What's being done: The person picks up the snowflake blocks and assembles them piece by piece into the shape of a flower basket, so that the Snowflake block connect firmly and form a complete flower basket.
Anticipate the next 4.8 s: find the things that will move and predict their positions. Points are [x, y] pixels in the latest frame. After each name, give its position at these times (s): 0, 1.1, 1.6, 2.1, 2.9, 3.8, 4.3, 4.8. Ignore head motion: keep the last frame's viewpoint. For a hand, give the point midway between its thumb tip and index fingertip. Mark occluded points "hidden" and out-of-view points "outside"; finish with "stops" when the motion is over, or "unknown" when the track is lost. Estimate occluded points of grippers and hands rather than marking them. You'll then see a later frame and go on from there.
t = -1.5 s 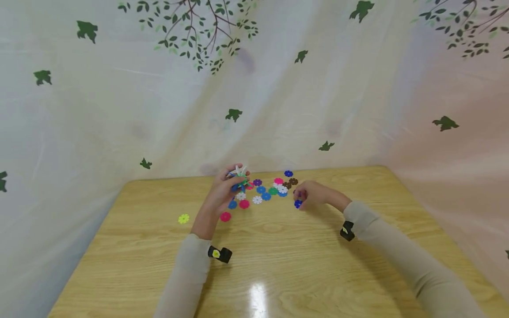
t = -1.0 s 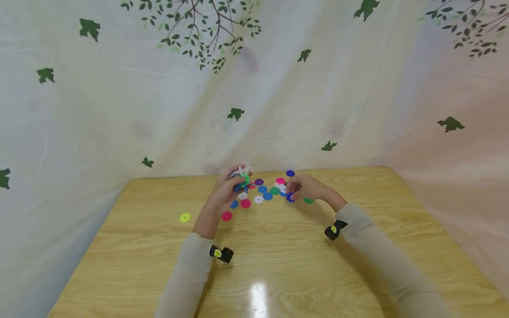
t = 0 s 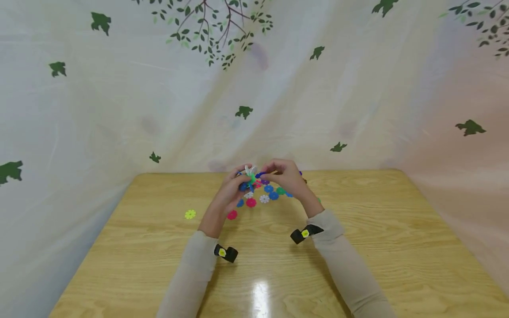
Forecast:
dark blue snowflake block: [260, 175] [259, 176] [253, 174] [250, 176] [250, 183] [253, 184] [255, 186] [250, 183]
green snowflake block: [316, 201] [316, 201] [316, 201] [316, 201] [316, 201] [312, 203] [282, 179] [260, 170]
left hand: [252, 171] [254, 172] [246, 167] [243, 166] [243, 169] [247, 171] stops
right hand: [261, 175] [261, 174] [255, 175] [251, 178] [311, 194] [313, 202] [283, 177] [261, 168]

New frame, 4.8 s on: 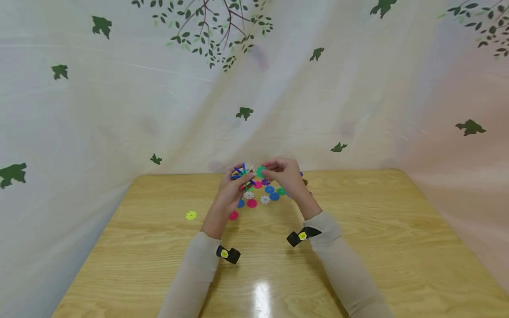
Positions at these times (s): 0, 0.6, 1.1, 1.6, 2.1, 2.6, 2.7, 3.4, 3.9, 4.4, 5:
green snowflake block: [261, 171] [261, 173] [261, 172] [262, 175] [262, 172] [261, 172] [260, 172] [254, 176] [258, 180] [260, 184] [263, 185]
purple snowflake block: [308, 194] [308, 194] [308, 194] [308, 194] [308, 194] [308, 194] [308, 194] [308, 194] [308, 194] [303, 198] [275, 173]
right hand: [262, 168] [263, 170] [262, 170] [264, 172] [263, 168] [263, 169] [262, 169] [280, 179] [309, 192] [304, 197] [276, 171]

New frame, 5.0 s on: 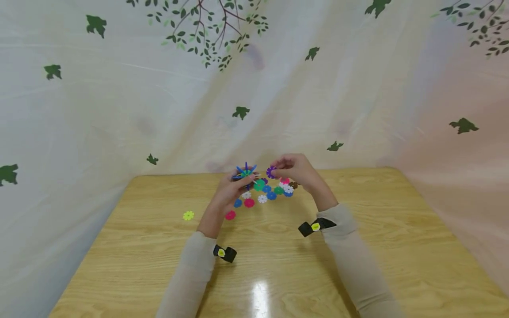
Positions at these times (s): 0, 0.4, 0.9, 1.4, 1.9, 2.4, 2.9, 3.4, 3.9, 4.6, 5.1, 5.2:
green snowflake block: [259, 185] [259, 185] [259, 183] [260, 185] [259, 185] [249, 186] [248, 187] [248, 188] [248, 188] stops
purple snowflake block: [271, 172] [264, 172] [263, 172] [264, 172] [261, 173] [256, 177] [256, 180] stops
brown snowflake block: [300, 181] [300, 181] [300, 181] [300, 181] [300, 181] [300, 181] [300, 181] [300, 181] [301, 185] [276, 174] [262, 171] [261, 171]
right hand: [273, 170] [265, 170] [264, 170] [264, 171] [262, 171] [261, 172] [290, 176] [301, 180] [302, 188] [277, 172] [263, 168] [263, 169]

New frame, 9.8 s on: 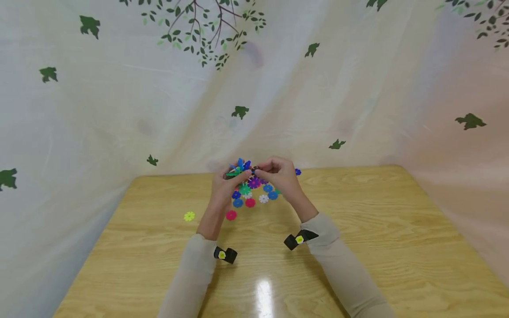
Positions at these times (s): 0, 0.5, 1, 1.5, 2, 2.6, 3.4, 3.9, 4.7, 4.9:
brown snowflake block: [255, 171] [254, 176] [255, 178] [255, 179] [256, 180] [260, 184] [258, 184] stops
white snowflake block: [288, 190] [288, 190] [288, 190] [288, 190] [289, 190] [268, 174] [257, 171] [256, 170] [253, 170] [252, 170]
right hand: [257, 170] [266, 173] [290, 181] [290, 189] [291, 189] [270, 171] [259, 167] [258, 167] stops

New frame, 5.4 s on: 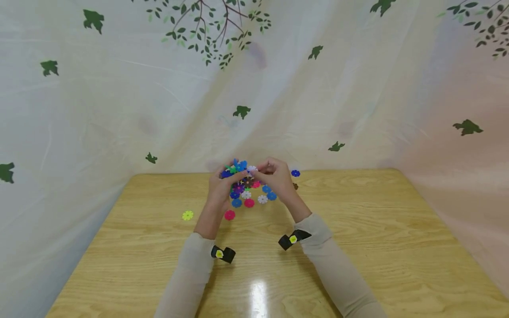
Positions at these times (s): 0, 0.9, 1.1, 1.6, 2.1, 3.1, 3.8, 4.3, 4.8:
white snowflake block: [252, 170] [251, 170] [251, 170] [255, 176] [255, 178] [255, 178] [258, 181] stops
light blue snowflake block: [290, 194] [290, 194] [290, 194] [290, 194] [289, 193] [280, 188] [262, 167] [260, 169] [258, 171]
right hand: [254, 171] [256, 173] [261, 171] [286, 183] [289, 193] [281, 186] [262, 166] [260, 168] [259, 169]

